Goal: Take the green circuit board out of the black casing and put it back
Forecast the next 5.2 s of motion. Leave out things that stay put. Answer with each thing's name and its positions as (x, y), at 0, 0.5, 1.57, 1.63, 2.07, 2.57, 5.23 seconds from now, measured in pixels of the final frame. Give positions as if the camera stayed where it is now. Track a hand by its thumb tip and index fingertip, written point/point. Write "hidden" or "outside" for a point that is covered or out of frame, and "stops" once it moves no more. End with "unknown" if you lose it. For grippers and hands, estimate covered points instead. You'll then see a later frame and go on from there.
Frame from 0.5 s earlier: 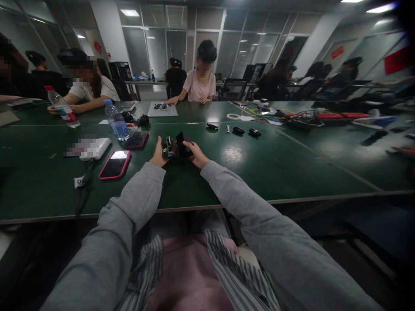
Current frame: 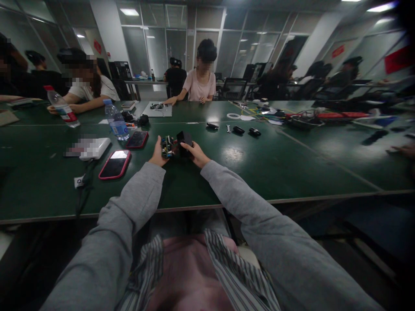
green circuit board: (168, 147) (165, 146) (163, 142) (163, 142) (165, 141) (173, 136) hidden
black casing: (184, 144) (184, 146) (182, 154) (182, 154) (186, 154) (186, 154) hidden
left hand: (160, 135)/(174, 137) (155, 136)/(169, 135) (154, 131)/(166, 130) stops
right hand: (182, 142)/(185, 141) (185, 141)/(183, 142) (184, 151)/(178, 148) (185, 152)/(179, 149) (190, 140)/(187, 135) (167, 143)/(174, 125) unknown

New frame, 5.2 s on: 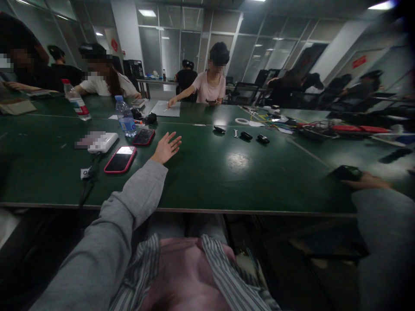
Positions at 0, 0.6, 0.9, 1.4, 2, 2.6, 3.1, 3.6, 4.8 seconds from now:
black casing: hidden hidden (182, 147) (181, 147) (183, 146) (184, 146) (188, 147) (188, 148) (193, 145)
left hand: (170, 133)/(176, 133) (177, 134)/(182, 137) (185, 142)/(182, 140) (180, 140)/(179, 139) (183, 140)/(182, 137) (184, 140)/(183, 136) (183, 139)/(187, 139) (183, 137)/(194, 142) (166, 134)/(178, 136)

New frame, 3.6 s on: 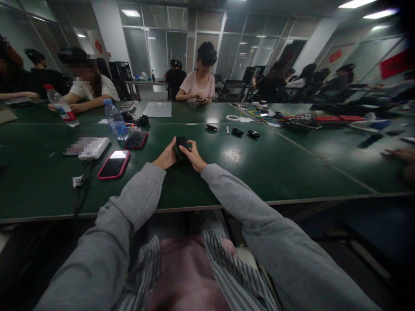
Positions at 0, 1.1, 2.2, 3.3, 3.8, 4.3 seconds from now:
green circuit board: (177, 150) (168, 147) (161, 142) (172, 138) (184, 140) (198, 131)
black casing: (182, 148) (186, 144) (182, 154) (187, 154) stops
left hand: (176, 137)/(187, 141) (159, 135)/(171, 137) (153, 131)/(164, 131) (158, 126)/(171, 126) (157, 122)/(173, 122) (154, 123)/(167, 122)
right hand: (180, 146)/(187, 143) (188, 141)/(187, 141) (184, 150)/(182, 150) (169, 147)/(173, 131) (183, 133)/(183, 132) (191, 129)/(196, 128)

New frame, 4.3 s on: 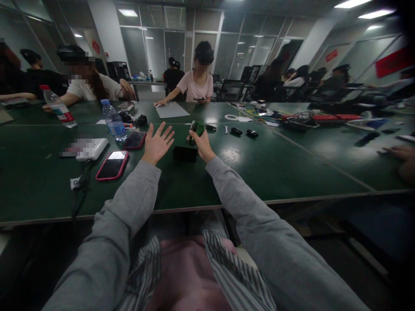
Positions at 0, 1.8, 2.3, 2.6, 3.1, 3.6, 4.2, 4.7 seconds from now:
green circuit board: (196, 131) (319, 149) (310, 152) (266, 147) (187, 138) (177, 146) stops
black casing: (185, 154) (312, 158) (307, 157) (268, 152) (186, 140) (176, 148) stops
left hand: (152, 124)/(166, 122) (162, 136)/(167, 135) (164, 136)/(167, 135) (163, 136)/(168, 136) (171, 137)/(172, 136) (175, 143)/(174, 138) (173, 141)/(173, 137) (173, 140)/(174, 134)
right hand: (189, 130)/(195, 128) (311, 152)/(323, 147) (306, 155)/(312, 151) unknown

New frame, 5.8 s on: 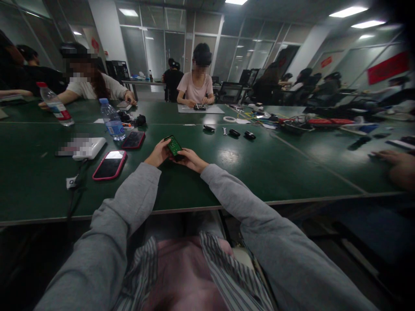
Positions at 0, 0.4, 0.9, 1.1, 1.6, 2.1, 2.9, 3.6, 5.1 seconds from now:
green circuit board: (174, 147) (174, 148) (174, 148) (176, 149) (176, 150) (174, 151) (171, 154) (169, 151) (158, 141)
black casing: (174, 149) (175, 149) (175, 150) (178, 150) (182, 149) (180, 150) (178, 150) (178, 146) (182, 154)
left hand: (172, 139)/(173, 136) (172, 141)/(172, 136) (172, 141)/(174, 136) (173, 141)/(176, 136) (173, 138)/(183, 142) (172, 138)/(184, 142) (172, 138)/(182, 143) (167, 136)/(176, 139) (150, 130)/(160, 128)
right hand: (177, 153)/(177, 149) (177, 153)/(177, 148) (176, 152)/(178, 148) (180, 145)/(177, 147) (180, 146)/(186, 143) (176, 151)/(184, 145) (175, 151)/(180, 147) (175, 151)/(183, 143) (184, 147)/(184, 152)

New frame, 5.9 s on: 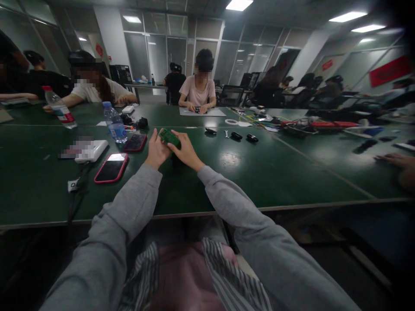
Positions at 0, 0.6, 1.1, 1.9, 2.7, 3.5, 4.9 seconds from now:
green circuit board: (170, 138) (190, 139) (189, 150) (195, 146) (194, 146) (225, 148) hidden
black casing: (182, 160) (182, 160) (182, 160) (193, 155) (193, 154) (221, 155) hidden
left hand: (157, 128)/(168, 128) (153, 126)/(162, 122) (156, 131)/(164, 129) (162, 133)/(168, 132) (165, 134)/(171, 134) (166, 137)/(171, 136) (167, 142)/(171, 142)
right hand: (169, 144)/(171, 132) (184, 144)/(188, 136) (189, 159)/(186, 145) (192, 152)/(192, 140) (192, 151)/(192, 140) (223, 151)/(224, 141) unknown

